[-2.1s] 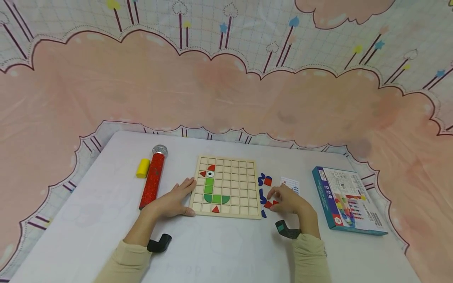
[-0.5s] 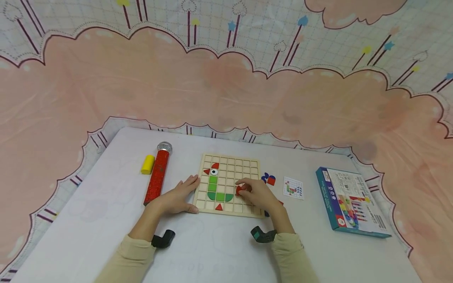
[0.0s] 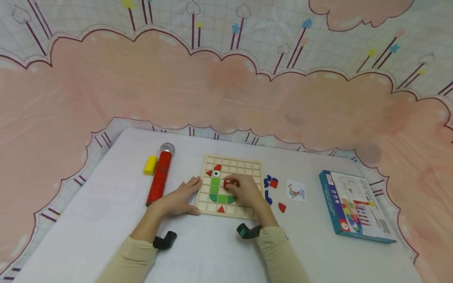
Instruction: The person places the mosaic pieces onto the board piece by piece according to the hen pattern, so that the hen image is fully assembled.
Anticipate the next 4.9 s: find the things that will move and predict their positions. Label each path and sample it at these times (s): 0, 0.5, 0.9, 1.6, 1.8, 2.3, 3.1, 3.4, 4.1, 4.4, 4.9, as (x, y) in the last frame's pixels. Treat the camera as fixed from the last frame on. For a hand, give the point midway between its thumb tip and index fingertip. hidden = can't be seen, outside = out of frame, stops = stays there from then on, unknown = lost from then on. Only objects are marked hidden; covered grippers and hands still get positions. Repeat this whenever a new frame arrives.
right hand: (221, 183) (219, 188) (219, 189) (227, 182) (247, 176) (270, 182) (271, 184) (270, 184) (271, 182) (270, 181) (263, 179)

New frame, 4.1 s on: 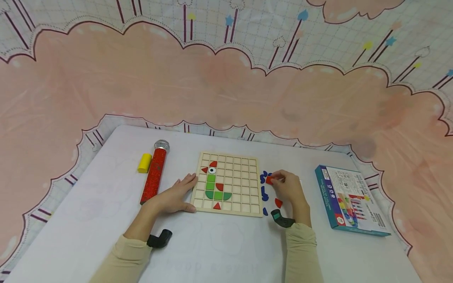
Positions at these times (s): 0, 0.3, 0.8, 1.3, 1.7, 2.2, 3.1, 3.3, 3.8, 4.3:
red square mosaic piece: (270, 180) (269, 180) (261, 178) (249, 181) (235, 186) (230, 186) stops
right hand: (267, 178) (266, 178) (259, 175) (246, 178) (232, 182) (227, 183) (225, 185) stops

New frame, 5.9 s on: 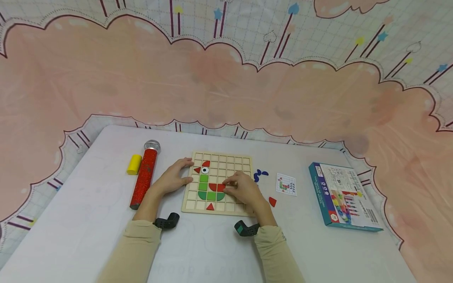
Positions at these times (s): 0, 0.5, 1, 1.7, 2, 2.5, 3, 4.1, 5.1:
red quarter-circle mosaic piece: (273, 201) (273, 201) (273, 201) (268, 193) (268, 193) (269, 191) (266, 188) (254, 187) (234, 187)
right hand: (218, 187) (220, 186) (255, 187) (261, 190) (262, 192) (262, 192) (258, 188) (249, 186) (230, 185)

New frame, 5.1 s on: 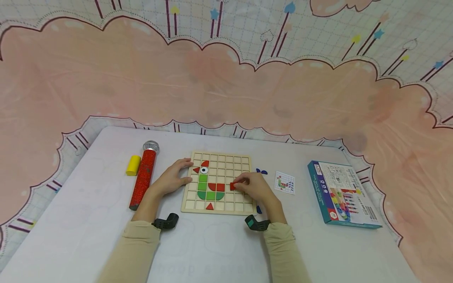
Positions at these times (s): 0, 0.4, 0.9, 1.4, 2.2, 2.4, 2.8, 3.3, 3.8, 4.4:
right hand: (229, 184) (226, 186) (224, 186) (224, 186) (225, 187) (224, 186) (223, 187) (220, 187) (220, 186) (258, 174)

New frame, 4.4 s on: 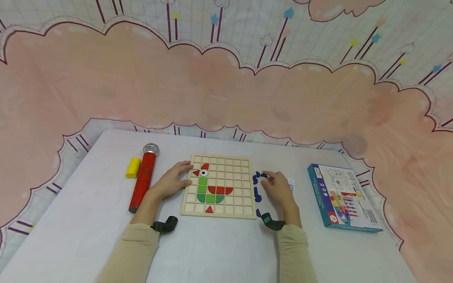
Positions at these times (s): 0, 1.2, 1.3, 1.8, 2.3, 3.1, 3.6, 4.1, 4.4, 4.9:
blue semicircle mosaic piece: (265, 175) (264, 177) (264, 177) (261, 176) (244, 179) (232, 183) stops
right hand: (258, 177) (257, 179) (257, 178) (256, 176) (240, 175) (228, 181) (226, 183) (224, 184) (224, 184) (242, 173)

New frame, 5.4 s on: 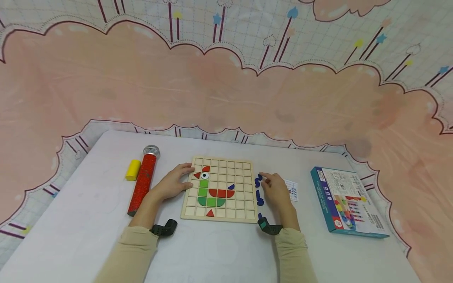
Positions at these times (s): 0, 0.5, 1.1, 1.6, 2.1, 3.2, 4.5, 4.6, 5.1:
blue semicircle mosaic piece: (260, 177) (261, 178) (264, 179) (265, 181) (259, 177) (242, 182) (239, 179) stops
right hand: (256, 177) (256, 178) (258, 180) (258, 181) (253, 177) (239, 178) (235, 178) stops

